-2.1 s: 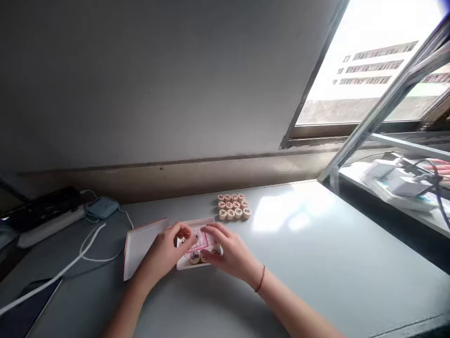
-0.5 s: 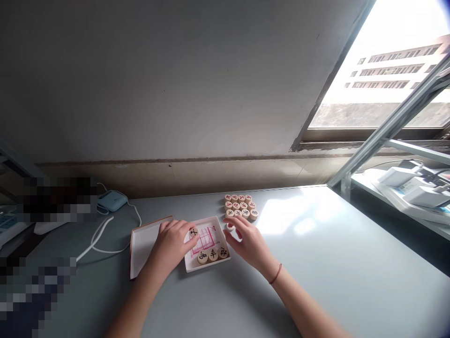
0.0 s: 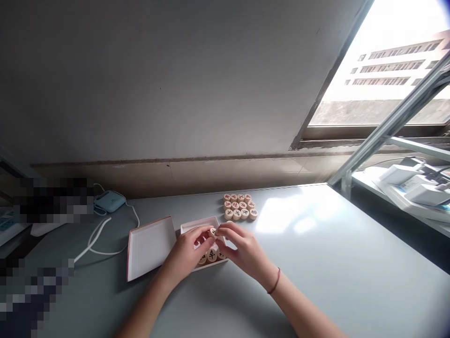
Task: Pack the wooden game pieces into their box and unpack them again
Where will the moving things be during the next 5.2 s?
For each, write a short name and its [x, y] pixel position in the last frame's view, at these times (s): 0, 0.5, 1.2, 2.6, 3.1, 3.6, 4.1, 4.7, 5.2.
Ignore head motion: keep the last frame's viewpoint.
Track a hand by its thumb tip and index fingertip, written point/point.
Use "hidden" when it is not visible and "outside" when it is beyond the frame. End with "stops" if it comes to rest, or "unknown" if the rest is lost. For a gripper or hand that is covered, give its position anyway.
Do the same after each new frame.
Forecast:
round wooden piece, black character: [213, 232] [230, 223] stops
round wooden piece, black character: [202, 258] [202, 258] [202, 258] [241, 226] [240, 225] [239, 225] hidden hidden hidden
round wooden piece, black character: hidden hidden hidden [200, 259] [200, 258] hidden hidden [239, 222] [239, 223]
left hand: [214, 237]/[216, 230] [205, 234]/[211, 229] [199, 239]/[204, 248] [205, 237]/[209, 238] [208, 266]/[208, 258] [198, 254]/[202, 259] [197, 259]/[196, 267] [213, 238]/[213, 239] [212, 240]/[215, 246]
right hand: [221, 241]/[214, 237] [236, 224]/[230, 223] [234, 228]/[230, 225] [241, 228]/[252, 237] [242, 230]/[254, 236] [235, 225]/[251, 234] [229, 231]/[242, 241] [236, 219]/[242, 234] [242, 220]/[247, 235]

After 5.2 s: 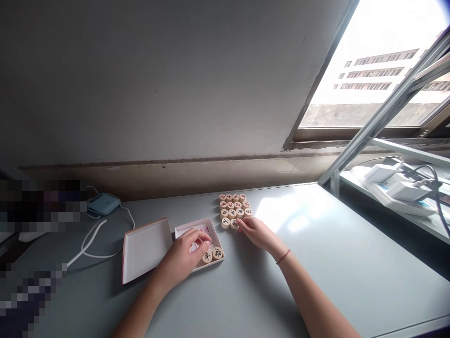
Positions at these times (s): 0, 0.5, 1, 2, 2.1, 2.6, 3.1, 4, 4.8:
white box tray: [199, 243] [199, 243] [199, 243] [199, 243] [199, 243] [199, 243] [199, 243] [198, 233] [198, 232]
round wooden piece, black character: [207, 255] [207, 255] [208, 256] [215, 234] [216, 234] [245, 223] [244, 224] hidden hidden
round wooden piece, black character: hidden hidden hidden [207, 233] [206, 232] [203, 227] [216, 241] [243, 222] [243, 220]
left hand: [208, 240]/[211, 245] [207, 241]/[210, 247] [205, 248]/[208, 257] [210, 232]/[209, 230] [208, 230]/[207, 229] [207, 234]/[203, 221] [216, 247]/[218, 237] [208, 254]/[207, 260] [215, 252]/[214, 250]
right hand: [237, 219]/[242, 234] [234, 228]/[245, 234] [225, 231]/[232, 239] [212, 240]/[211, 238] [216, 235]/[214, 232] [244, 221]/[247, 225] [216, 242]/[223, 252] [244, 232]/[257, 235] [221, 260]/[215, 246]

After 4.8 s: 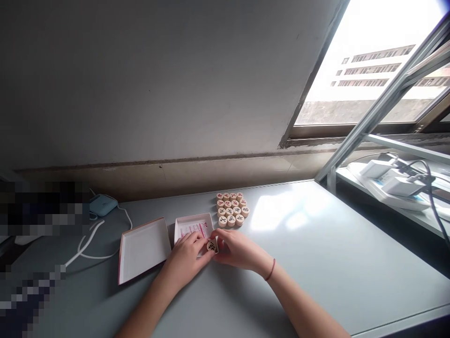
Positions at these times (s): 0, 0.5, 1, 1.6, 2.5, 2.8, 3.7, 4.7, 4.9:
white box tray: [194, 233] [194, 233] [194, 233] [194, 233] [194, 233] [195, 232] [198, 236] [200, 222] [200, 222]
box lid with red edge: [143, 251] [143, 251] [143, 251] [143, 251] [143, 251] [143, 251] [153, 245] [158, 231] [158, 231]
folded pink-lined game board sheet: [193, 230] [193, 230] [193, 230] [193, 230] [193, 230] [193, 230] [189, 238] [239, 247] [244, 245]
round wooden piece, black character: [212, 245] [213, 238] [249, 225] hidden hidden hidden hidden hidden hidden
round wooden piece, black character: hidden hidden [210, 243] [211, 243] [249, 219] stops
left hand: [212, 251]/[211, 249] [213, 243]/[212, 239] [212, 249]/[211, 240] [211, 248]/[211, 247] [206, 237]/[209, 235] [209, 254]/[214, 252] [185, 259]/[185, 262] [187, 241]/[185, 239] [200, 255]/[198, 262]
right hand: [218, 258]/[212, 245] [212, 239]/[213, 242] [248, 222]/[259, 232] [230, 229]/[246, 238] [252, 221]/[263, 229] [250, 218]/[259, 230] [202, 223]/[196, 224] [246, 255]/[239, 248] [224, 261]/[225, 267]

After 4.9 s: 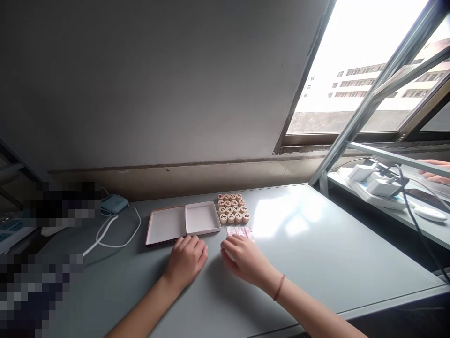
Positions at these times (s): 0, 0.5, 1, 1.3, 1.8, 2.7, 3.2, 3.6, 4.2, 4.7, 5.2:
white box tray: [202, 218] [202, 218] [202, 218] [202, 218] [202, 218] [207, 233] [207, 243] [208, 250] [209, 250] [210, 250] [210, 253]
folded pink-lined game board sheet: [241, 235] [241, 235] [241, 235] [241, 235] [241, 235] [241, 240] [222, 238] [208, 248] [207, 248] stops
round wooden piece, red character: [221, 196] [221, 196] [221, 196] [221, 196] [221, 196] [221, 196] [221, 196] [221, 196] [221, 196] [215, 203] [208, 211]
left hand: [203, 246]/[201, 252] [200, 245]/[201, 253] [201, 247]/[201, 254] [200, 249]/[200, 256] [200, 253]/[198, 261] [191, 252]/[205, 253] [192, 227]/[198, 223] [184, 234]/[195, 231] [187, 230]/[195, 231] [190, 230]/[198, 232] [190, 230]/[198, 224]
right hand: [224, 250]/[225, 256] [211, 249]/[212, 253] [211, 250]/[213, 254] [211, 252]/[212, 255] [211, 251]/[211, 253] [247, 235]/[244, 238] [234, 232]/[233, 233] [213, 243]/[213, 246] [208, 250]/[213, 247] [216, 196]/[218, 195] [214, 194]/[214, 197]

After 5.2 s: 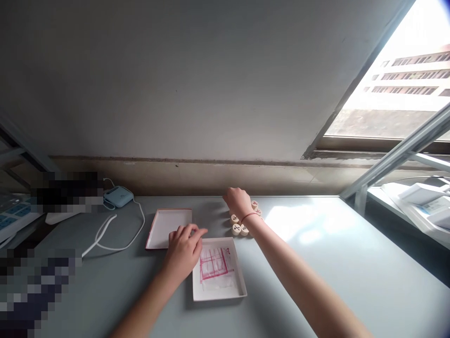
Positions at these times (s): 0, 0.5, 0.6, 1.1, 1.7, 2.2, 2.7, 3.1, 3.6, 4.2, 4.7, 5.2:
round wooden piece, red character: [219, 220] [208, 234] [202, 235] [200, 249] [198, 248] [199, 250] [199, 250] hidden hidden hidden hidden hidden
round wooden piece, red character: [241, 203] [241, 203] [241, 203] [241, 203] [241, 203] [239, 202] [237, 201] [215, 240] [211, 248] stops
left hand: [197, 238]/[206, 232] [206, 238]/[211, 228] [202, 238]/[208, 230] [197, 254]/[201, 255] [195, 255]/[204, 245] [202, 249]/[204, 245] [211, 254]/[205, 236] [217, 248]/[220, 227] [213, 253]/[212, 254] [206, 248]/[207, 246] [203, 248]/[208, 247] [206, 249]/[209, 247]
right hand: [226, 198]/[226, 200] [212, 229]/[212, 224] [221, 225]/[221, 224] [218, 241]/[214, 234] [204, 253]/[200, 251] [238, 200]/[237, 197] [235, 200]/[236, 199] [210, 244]/[210, 240] [224, 237]/[222, 233] [210, 253]/[210, 254] [215, 249]/[212, 250] [215, 253]/[210, 248]

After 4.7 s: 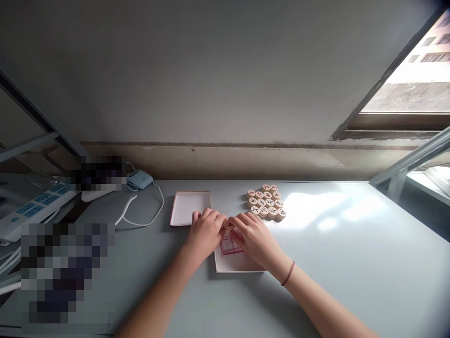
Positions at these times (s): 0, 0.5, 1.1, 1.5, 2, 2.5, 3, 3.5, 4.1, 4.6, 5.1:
round wooden piece, red character: [266, 188] [266, 188] [266, 188] [265, 186] [244, 222] [228, 219] [237, 229] [230, 226] [236, 226] [236, 226] hidden
round wooden piece, red character: [274, 188] [274, 188] [274, 188] [274, 188] [274, 188] [274, 188] [274, 188] [274, 188] [274, 188] [271, 187] [242, 222]
left hand: [221, 226]/[226, 225] [225, 227]/[227, 225] [230, 228]/[232, 223] [229, 230]/[231, 224] [242, 229]/[248, 220] [226, 217]/[231, 215] [240, 233]/[240, 237] [228, 229]/[232, 221] [230, 230]/[232, 225] [239, 232]/[239, 219] [247, 225]/[253, 216]
right hand: [234, 227]/[230, 228] [233, 230]/[229, 226] [272, 185]/[270, 183] [263, 188]/[261, 185] [240, 226]/[239, 222] [254, 214]/[252, 207] [254, 216]/[252, 208] [245, 230]/[241, 234] [253, 208]/[254, 209] [272, 185]/[270, 185] [250, 221]/[248, 216]

